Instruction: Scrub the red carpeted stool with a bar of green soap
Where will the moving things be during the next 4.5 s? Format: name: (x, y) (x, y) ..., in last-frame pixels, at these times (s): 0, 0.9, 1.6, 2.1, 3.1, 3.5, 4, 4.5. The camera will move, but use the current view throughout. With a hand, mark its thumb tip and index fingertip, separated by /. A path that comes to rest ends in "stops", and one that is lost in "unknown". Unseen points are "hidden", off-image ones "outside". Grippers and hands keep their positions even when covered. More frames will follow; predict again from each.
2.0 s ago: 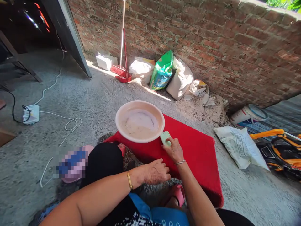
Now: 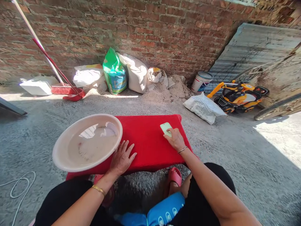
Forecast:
green soap bar: (167, 129) (191, 136) (192, 135) (194, 134) (189, 126) (144, 119) (160, 115) (162, 118)
right hand: (165, 135)/(167, 131) (191, 142)/(191, 138) (189, 138)/(190, 135) (190, 137)/(194, 134) (185, 128)/(189, 126) (142, 124)/(145, 119) (158, 118)/(161, 115) (159, 122)/(163, 120)

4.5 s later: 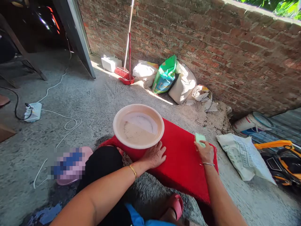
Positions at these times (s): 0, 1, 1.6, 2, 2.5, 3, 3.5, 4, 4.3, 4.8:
green soap bar: (200, 140) (198, 151) (191, 147) (168, 121) (168, 126) (163, 142) (162, 147) (197, 173) (175, 166) (215, 193)
left hand: (164, 155)/(164, 148) (165, 155)/(165, 153) (166, 161)/(163, 160) (164, 160)/(162, 160) (165, 162)/(163, 162) (163, 171)/(161, 170) (164, 163)/(168, 157) (168, 161)/(170, 156) (165, 156)/(167, 151) (164, 156)/(165, 153)
right hand: (195, 141)/(199, 141) (193, 153)/(197, 153) (185, 149)/(190, 148) (164, 124)/(167, 124) (163, 129)/(166, 129) (158, 141)/(163, 140) (159, 155)/(163, 153) (188, 175)/(196, 175) (169, 174)/(174, 168) (205, 193)/(213, 194)

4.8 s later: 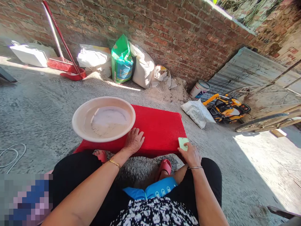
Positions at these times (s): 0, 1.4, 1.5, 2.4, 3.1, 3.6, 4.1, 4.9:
green soap bar: (183, 144) (184, 137) (170, 135) (168, 134) (167, 134) (161, 134) (157, 136) (158, 134)
left hand: (143, 137)/(143, 134) (144, 136)/(142, 133) (144, 136)/(142, 133) (143, 136)/(143, 133) (144, 136)/(143, 133) (143, 136)/(143, 133) (145, 140)/(147, 134) (153, 139)/(158, 130)
right hand: (178, 147)/(183, 145) (182, 142)/(184, 138) (169, 142)/(170, 136) (167, 140)/(168, 135) (166, 141)/(167, 136) (160, 139)/(161, 135) (173, 134)/(172, 133) (173, 137)/(172, 134)

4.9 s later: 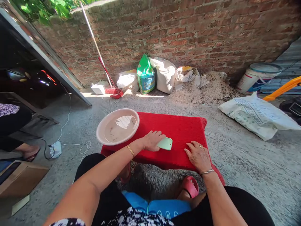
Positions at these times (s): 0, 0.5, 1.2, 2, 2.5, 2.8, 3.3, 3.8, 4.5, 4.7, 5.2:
green soap bar: (164, 143) (152, 116) (161, 119) (150, 124) (152, 127) (170, 133) (155, 118) (148, 123) (173, 133) (163, 131) (173, 139)
left hand: (158, 148)/(166, 138) (154, 119)/(150, 114) (164, 123)/(160, 119) (154, 127)/(150, 123) (157, 131)/(152, 127) (173, 140)/(169, 132) (159, 121)/(155, 119) (152, 127)/(147, 122) (176, 138)/(171, 131) (166, 138)/(162, 131) (176, 146)/(171, 138)
right hand: (186, 148)/(187, 144) (186, 149)/(186, 144) (187, 149)/(187, 145) (195, 145)/(198, 141) (199, 147)/(204, 144) stops

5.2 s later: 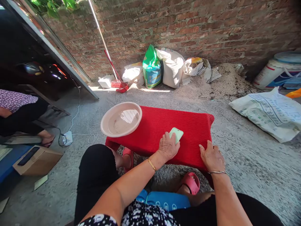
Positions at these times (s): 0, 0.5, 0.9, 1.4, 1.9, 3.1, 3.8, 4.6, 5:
green soap bar: (175, 135) (168, 140) (147, 140) (158, 133) (184, 136) (184, 115) (195, 114) (210, 127) (173, 122)
left hand: (177, 142)/(173, 133) (171, 148)/(167, 138) (150, 145)/(147, 138) (160, 140)/(156, 132) (186, 142)/(182, 133) (188, 120)/(182, 115) (199, 119)/(195, 115) (215, 133)/(208, 127) (177, 127)/(172, 120)

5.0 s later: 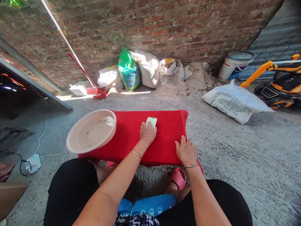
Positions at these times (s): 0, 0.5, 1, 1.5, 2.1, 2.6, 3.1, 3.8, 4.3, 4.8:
green soap bar: (151, 124) (152, 126) (176, 129) (174, 136) (166, 141) (149, 144) (167, 152) (169, 180) (141, 177) (128, 177)
left hand: (155, 128)/(150, 122) (157, 130)/(152, 125) (179, 135)/(175, 128) (177, 145)/(173, 135) (168, 150)/(165, 140) (151, 151)/(149, 142) (168, 162)/(166, 149) (167, 196)/(169, 182) (137, 189)/(142, 179) (123, 188)/(129, 178)
right hand: (177, 142)/(183, 137) (177, 142)/(183, 136) (180, 143)/(183, 137) (187, 139)/(188, 136) (186, 135)/(186, 135) (189, 135)/(187, 135) (195, 135)/(194, 136) (191, 138)/(191, 138) (134, 185)/(136, 172) (122, 191)/(129, 175)

